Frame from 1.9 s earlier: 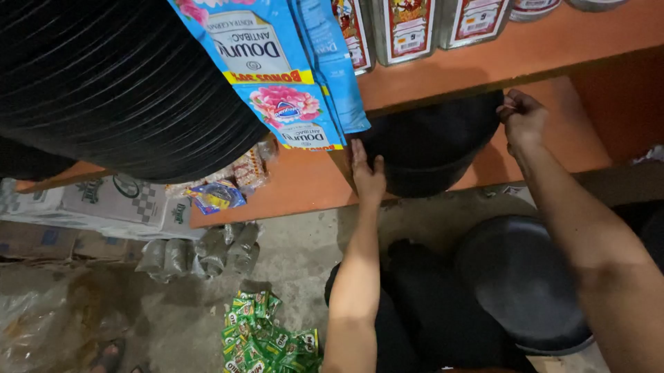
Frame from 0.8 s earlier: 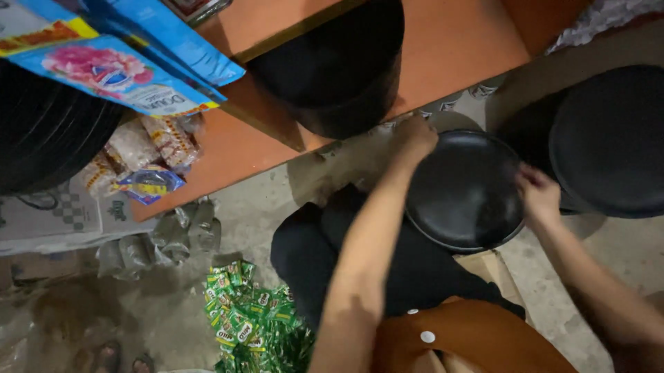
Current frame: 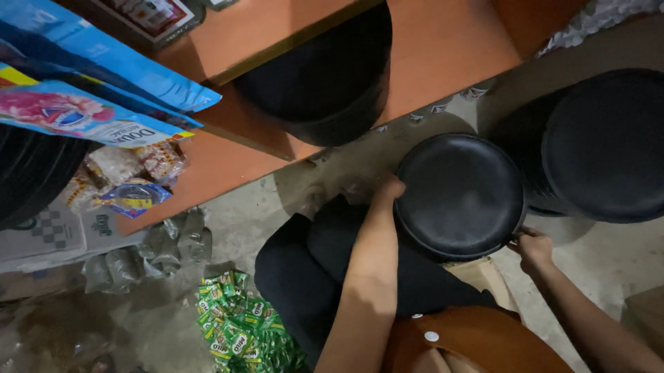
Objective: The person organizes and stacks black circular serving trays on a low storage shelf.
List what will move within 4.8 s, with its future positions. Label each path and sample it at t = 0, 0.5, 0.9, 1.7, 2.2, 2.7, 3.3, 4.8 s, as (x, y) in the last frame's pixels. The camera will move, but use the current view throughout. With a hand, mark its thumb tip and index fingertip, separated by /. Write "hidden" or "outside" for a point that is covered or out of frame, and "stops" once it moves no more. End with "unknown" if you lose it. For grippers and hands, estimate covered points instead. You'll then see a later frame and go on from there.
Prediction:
black round tray: (460, 195) (470, 187) (385, 117) (317, 68) (306, 64) (306, 64) (306, 64) hidden
black round tray: hidden hidden (452, 221) (452, 221) (452, 221) (452, 221) (453, 194) (307, 88)
left hand: (400, 184)/(394, 182) (405, 168)/(398, 143) (315, 144)/(301, 130) (298, 118)/(269, 106) (310, 141)/(272, 125) (437, 139)/(425, 134) (401, 189)/(399, 191) (281, 135)/(249, 122)
right hand: (516, 232)/(512, 226) (525, 240)/(526, 229) (491, 127)/(506, 103) (415, 29)/(411, 15) (408, 54)/(424, 40) (515, 223)/(517, 215) (501, 239)/(501, 235) (409, 52)/(407, 35)

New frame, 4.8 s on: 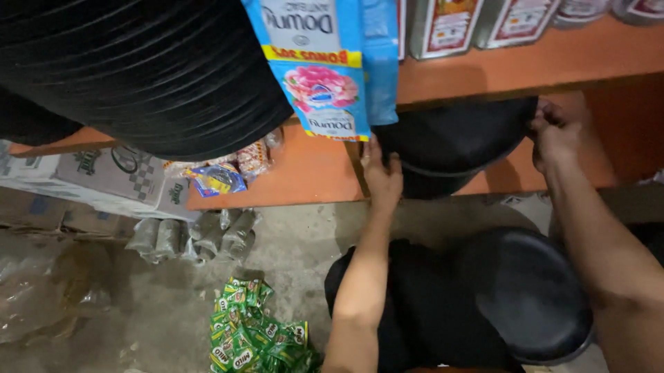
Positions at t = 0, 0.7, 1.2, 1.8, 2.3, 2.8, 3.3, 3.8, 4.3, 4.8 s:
black round tray: (454, 119) (445, 116) (449, 98) (449, 98) (449, 98) (449, 98) (449, 98) hidden hidden hidden
black round tray: (522, 293) (522, 293) (522, 293) (514, 262) (507, 264) (529, 247) (526, 163) (443, 111) (435, 108) (443, 96)
left hand: (392, 152)/(371, 131) (398, 150)/(385, 136) (418, 183)/(406, 155) (455, 233)/(450, 234) (455, 242)/(448, 240) (474, 217)/(474, 204) (429, 176)/(420, 149) (385, 142)/(369, 124) (382, 141)/(374, 132) (396, 157)/(373, 136)
right hand: (535, 120)/(538, 105) (523, 115)/(522, 106) (584, 192)/(581, 178) (554, 321)/(552, 316) (553, 324)/(546, 318) (555, 317)/(556, 311) (603, 218)/(609, 204) (524, 117)/(528, 98) (512, 117)/(517, 99) (524, 128)/(534, 118)

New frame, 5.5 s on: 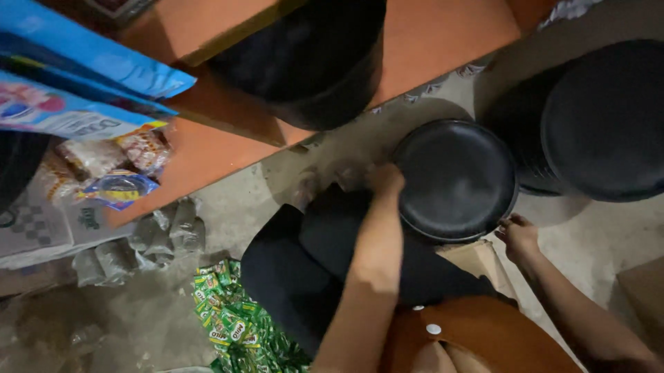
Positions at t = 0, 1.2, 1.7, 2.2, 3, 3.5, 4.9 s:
black round tray: (453, 180) (463, 133) (314, 86) (269, 58) stops
black round tray: hidden (438, 221) (438, 221) (438, 221) (438, 221) (447, 189) (445, 113)
left hand: (387, 165)/(388, 170) (381, 135)/(378, 106) (296, 142)/(260, 118) (271, 107)/(243, 95) (308, 128)/(271, 109) (415, 153)/(405, 146) (364, 120)/(355, 92)
right hand: (505, 221)/(511, 215) (502, 197)/(507, 186) (442, 71)/(452, 44) (391, 21)/outside (425, 90)/(431, 69) (492, 211)/(500, 205) (498, 177)/(501, 169)

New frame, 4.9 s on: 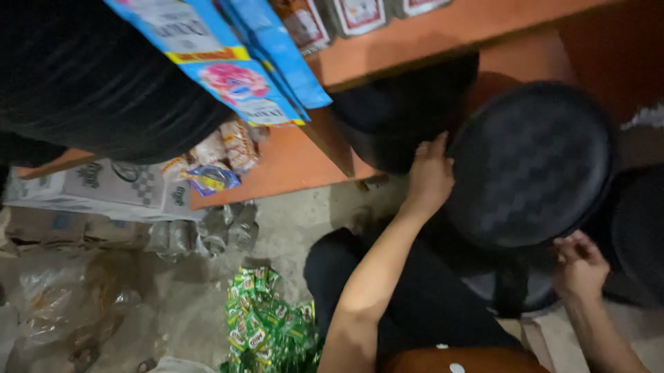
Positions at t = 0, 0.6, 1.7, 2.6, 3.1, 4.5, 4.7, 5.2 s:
black round tray: (531, 166) (389, 101) (384, 81) (384, 81) (384, 81) hidden hidden hidden
black round tray: (506, 274) (506, 274) (506, 274) (485, 235) (483, 222) (376, 89) (378, 89) (369, 89)
left hand: (447, 158)/(444, 133) (337, 139)/(317, 120) (409, 132)/(402, 110) (437, 232)/(434, 226) (430, 200)/(424, 194) (327, 124)/(312, 109) (326, 123)/(312, 109) (390, 162)/(388, 133)
right hand: (565, 244)/(570, 236) (474, 86)/(476, 79) (506, 120)/(505, 114) (528, 281)/(529, 280) (531, 277)/(532, 271) (457, 71)/(455, 68) (458, 68)/(456, 65) (476, 129)/(480, 126)

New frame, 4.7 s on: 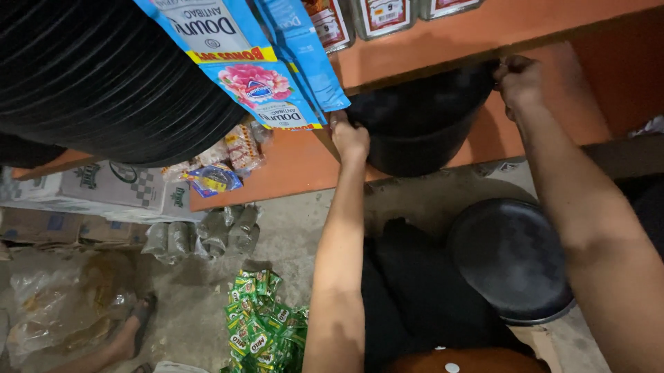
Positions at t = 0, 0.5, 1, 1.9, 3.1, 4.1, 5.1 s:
black round tray: (510, 260) (510, 260) (503, 249) (508, 225) (400, 87) stops
black round tray: hidden hidden hidden hidden (496, 259) (496, 259) (495, 244)
left hand: (355, 122)/(340, 106) (430, 168)/(429, 138) (451, 227)/(447, 227) (461, 194)/(457, 183) (335, 119)/(329, 110) (405, 156)/(397, 130) (450, 227)/(448, 223)
right hand: (503, 68)/(502, 65) (523, 135)/(526, 133) (555, 303)/(561, 300) (541, 287)/(546, 279) (481, 79)/(480, 61) (508, 120)/(506, 109) (536, 296)/(530, 294)

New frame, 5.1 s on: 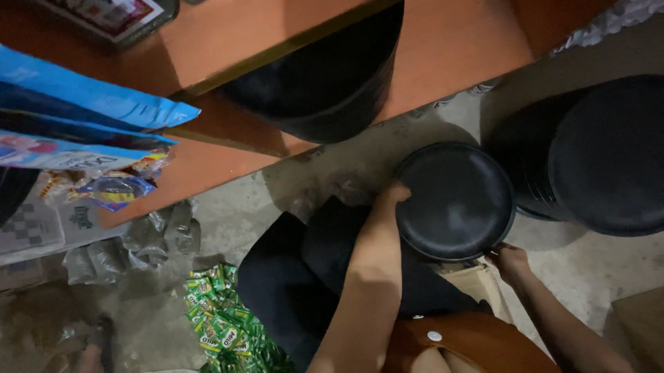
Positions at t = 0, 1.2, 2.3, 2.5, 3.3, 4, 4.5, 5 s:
black round tray: (453, 201) (385, 90) (318, 56) (307, 67) (307, 67) (307, 67) (307, 67) hidden
black round tray: hidden (437, 254) (437, 254) (437, 254) (451, 211) (450, 206) (445, 155) (287, 105)
left hand: (407, 193)/(405, 187) (299, 130)/(283, 112) (258, 106)/(240, 92) (258, 109)/(226, 98) (401, 197)/(399, 195) (397, 176)/(396, 176) (363, 154)/(354, 122) (252, 126)/(223, 107)
right hand: (496, 245)/(491, 243) (489, 103)/(492, 92) (421, 12)/(430, 21) (400, 23)/(405, 8) (494, 251)/(493, 246) (500, 243)/(498, 239) (514, 195)/(513, 200) (415, 55)/(416, 18)

